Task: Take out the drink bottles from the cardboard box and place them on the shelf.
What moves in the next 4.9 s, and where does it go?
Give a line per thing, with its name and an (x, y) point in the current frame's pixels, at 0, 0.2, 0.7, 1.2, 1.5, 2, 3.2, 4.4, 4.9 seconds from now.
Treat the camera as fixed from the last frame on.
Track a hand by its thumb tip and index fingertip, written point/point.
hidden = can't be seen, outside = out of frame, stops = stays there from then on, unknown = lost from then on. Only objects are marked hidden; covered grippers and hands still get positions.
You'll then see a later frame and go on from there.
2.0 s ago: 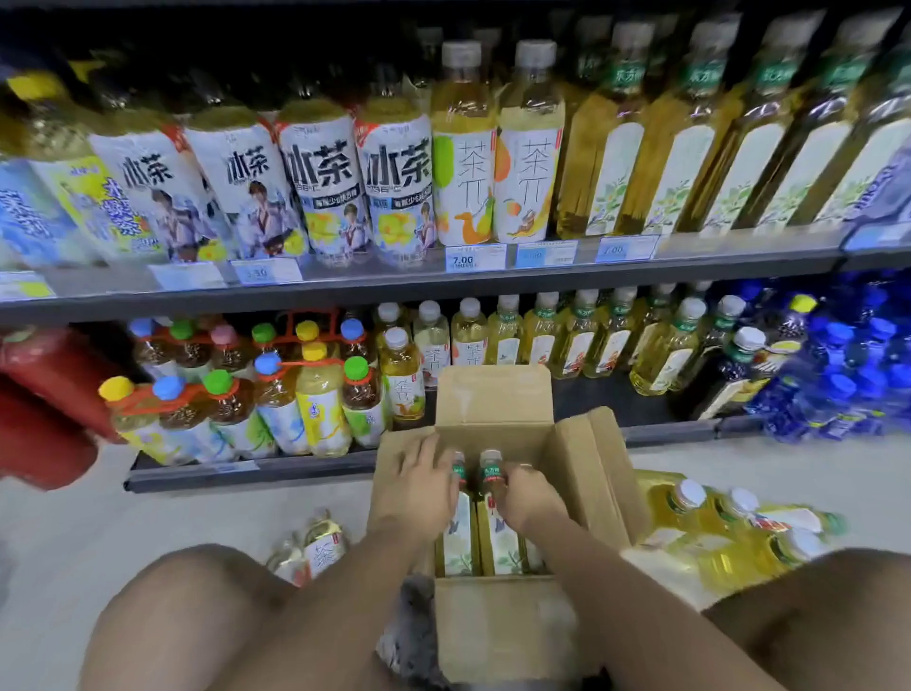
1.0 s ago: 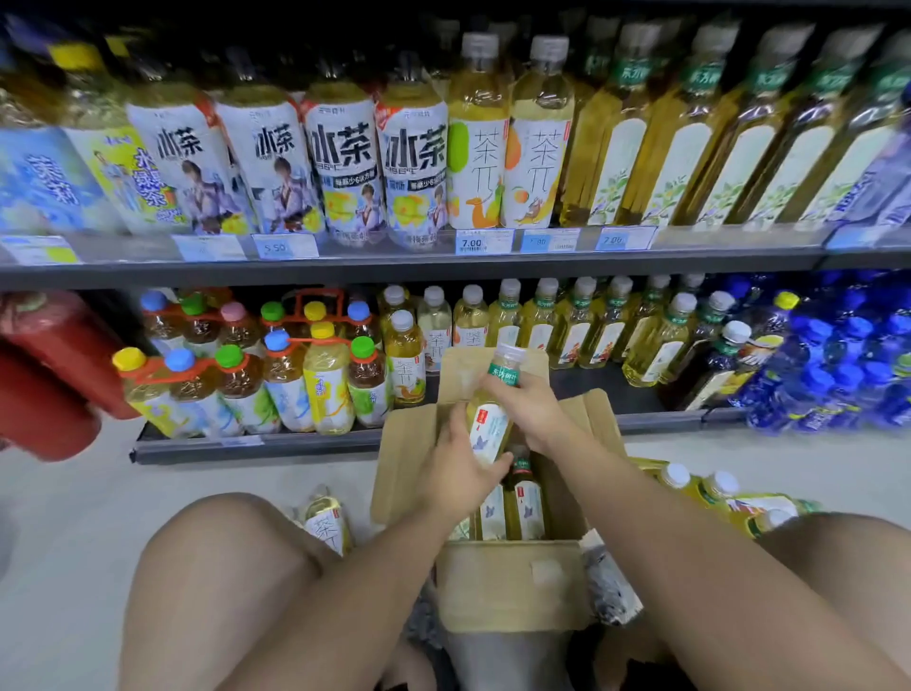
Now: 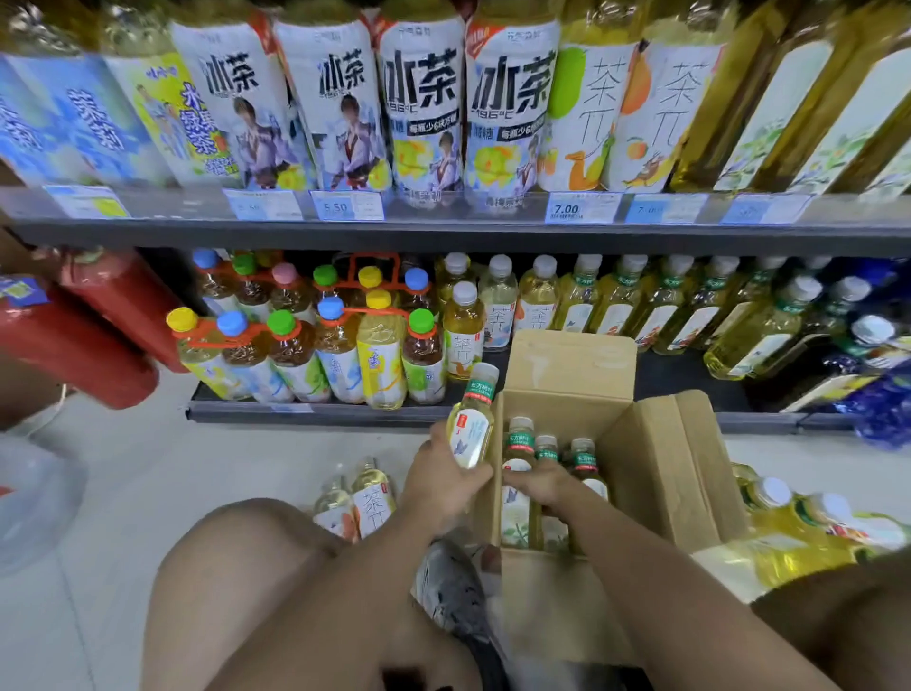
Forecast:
small yellow tea bottle with green neck band: (471, 425) (470, 424) (510, 402) outside hidden outside outside outside outside
small yellow tea bottle with green neck band: (518, 492) (519, 492) (566, 460) outside hidden outside outside outside outside
left hand: (488, 462)/(453, 436) (486, 461)/(451, 437) (525, 450)/(483, 392) (771, 93)/outside outside outside outside outside (719, 4)/(707, 2)
right hand: (496, 477)/(515, 486) (494, 481)/(512, 487) (535, 468)/(560, 424) outside unknown

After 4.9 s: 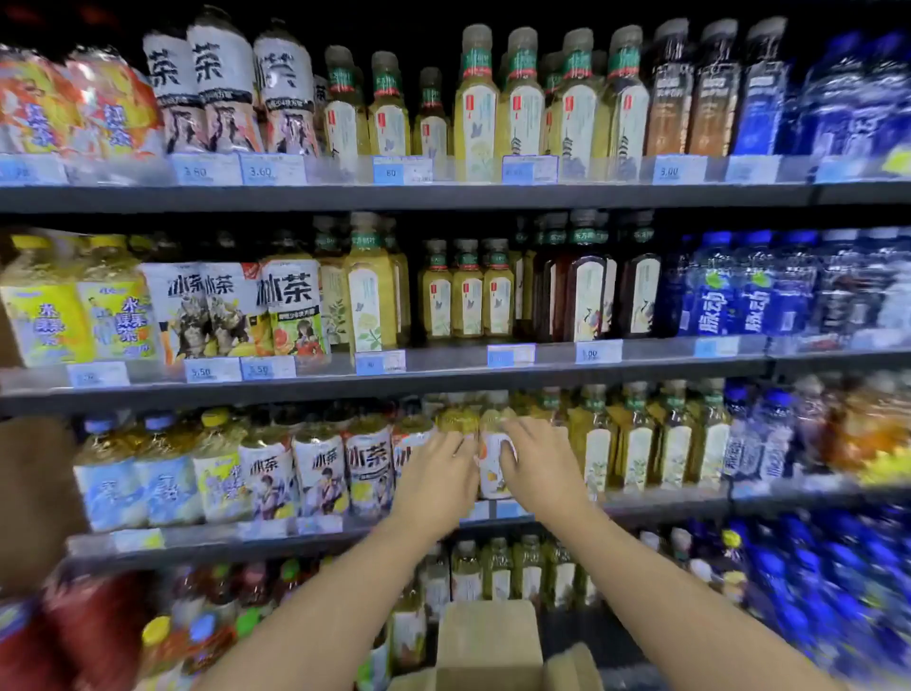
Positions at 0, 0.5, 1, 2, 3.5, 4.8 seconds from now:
small yellow tea bottle with green neck band: hidden outside outside outside (445, 689) (465, 362)
small yellow tea bottle with green neck band: hidden outside outside outside outside (514, 361)
left hand: (471, 463)/(472, 456) outside outside outside outside/(418, 668) (496, 400)/(455, 352)
right hand: (506, 445)/(502, 433) outside outside (501, 658)/(484, 650) outside (499, 333)/(522, 313)

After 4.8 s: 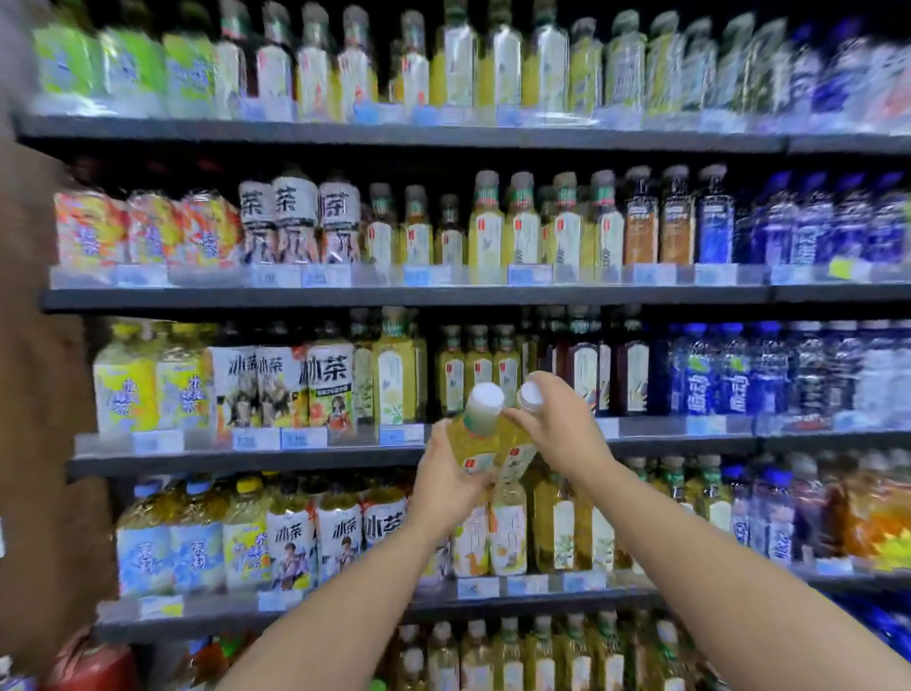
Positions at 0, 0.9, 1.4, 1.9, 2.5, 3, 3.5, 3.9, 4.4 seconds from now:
small yellow tea bottle with green neck band: (477, 435) (483, 382) stops
small yellow tea bottle with green neck band: (518, 435) (515, 381) (516, 376) stops
left hand: (503, 469)/(468, 426) (499, 399)/(489, 390) (487, 393)/(475, 387) (489, 394)/(487, 379) (492, 402)/(491, 380) (485, 399)/(481, 396) outside/(450, 690) outside outside
right hand: (505, 410)/(525, 394) (507, 352)/(521, 323) (507, 388)/(506, 365) (520, 404)/(511, 383) (516, 401)/(525, 389) (501, 394)/(502, 397) (498, 660)/(491, 656) outside outside

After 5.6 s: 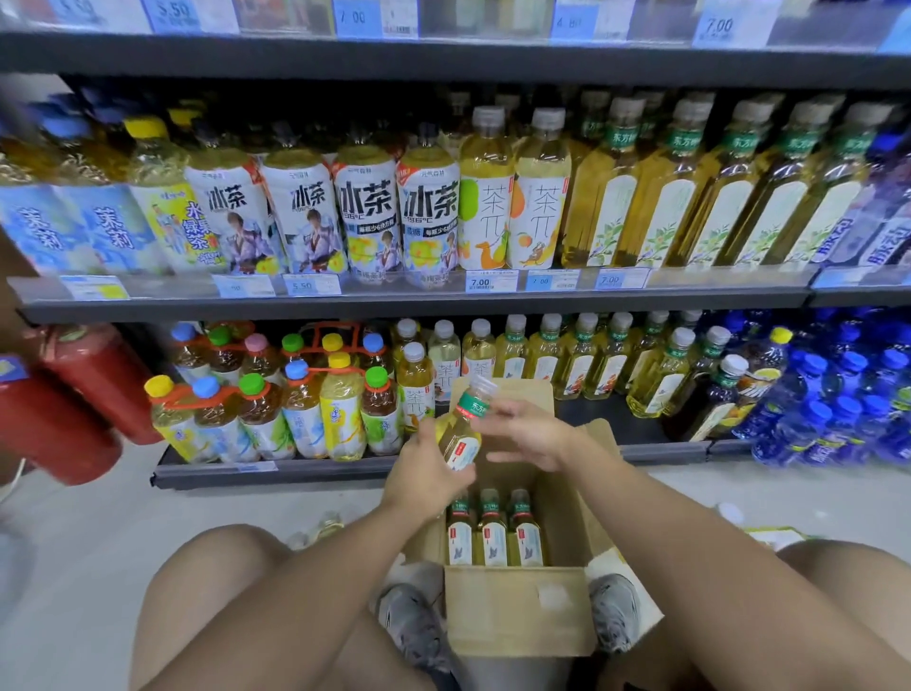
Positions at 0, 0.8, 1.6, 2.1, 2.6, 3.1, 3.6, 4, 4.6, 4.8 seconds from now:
small yellow tea bottle with green neck band: (463, 432) (432, 444) (436, 436) (502, 253) outside outside outside outside outside outside
small yellow tea bottle with green neck band: (492, 534) (494, 548) (496, 505) (582, 297) outside outside outside outside outside outside
left hand: (476, 469)/(441, 430) (450, 476)/(412, 440) (465, 458)/(431, 432) (533, 281)/(500, 227) outside outside outside outside outside outside
right hand: (469, 426)/(467, 415) (482, 510)/(488, 517) (474, 470)/(492, 451) (546, 242)/(568, 214) outside outside outside outside outside outside

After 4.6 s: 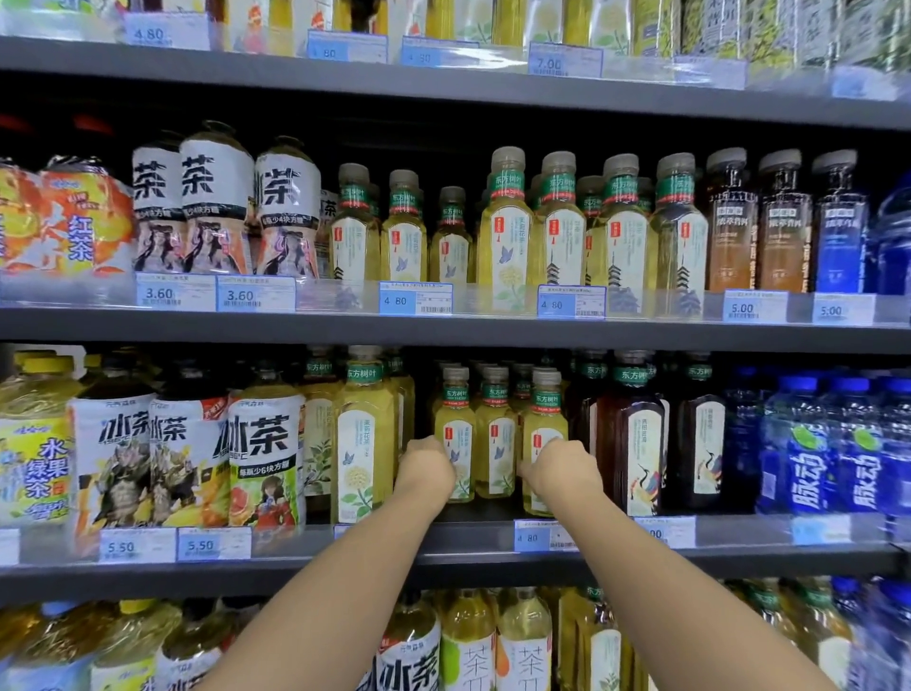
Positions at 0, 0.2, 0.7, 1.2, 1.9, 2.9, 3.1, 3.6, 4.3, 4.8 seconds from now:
left hand: (440, 467)/(433, 459) (446, 469)/(438, 459) (467, 490)/(471, 484) outside outside outside outside outside outside outside
right hand: (526, 462)/(551, 466) (532, 461)/(558, 473) (556, 479)/(570, 493) outside outside outside outside outside outside outside

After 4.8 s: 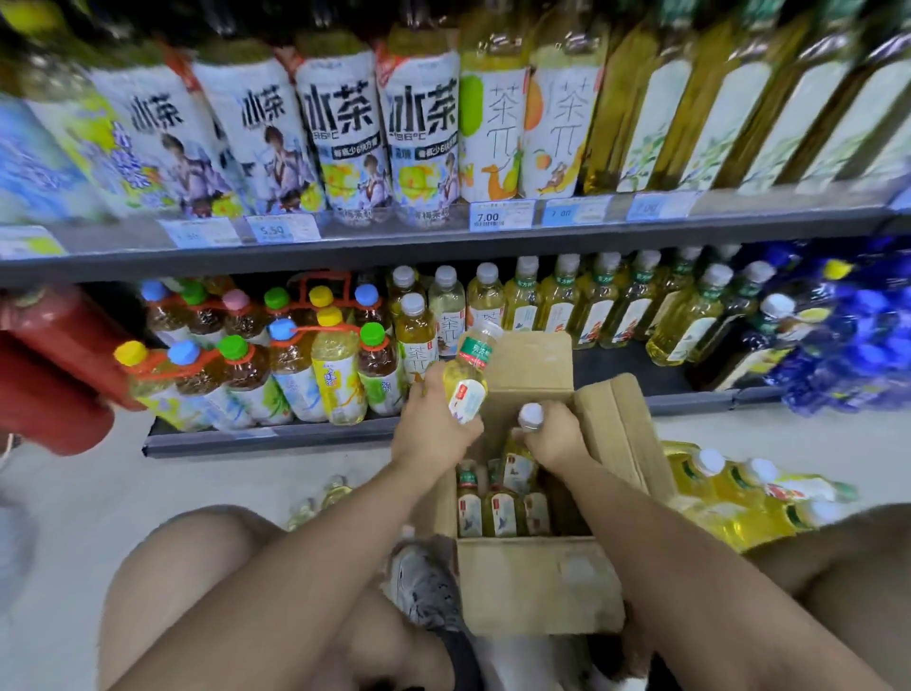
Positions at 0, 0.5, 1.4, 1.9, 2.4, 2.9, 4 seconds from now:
small yellow tea bottle with green neck band: (464, 388) (533, 183) outside outside outside outside hidden
small yellow tea bottle with green neck band: (522, 456) (652, 242) outside outside outside outside hidden
left hand: (478, 422)/(441, 360) (581, 256)/(488, 147) outside outside outside outside (457, 444)/(458, 411)
right hand: (513, 431)/(527, 423) (617, 192)/(649, 143) outside outside outside outside (482, 486)/(479, 476)

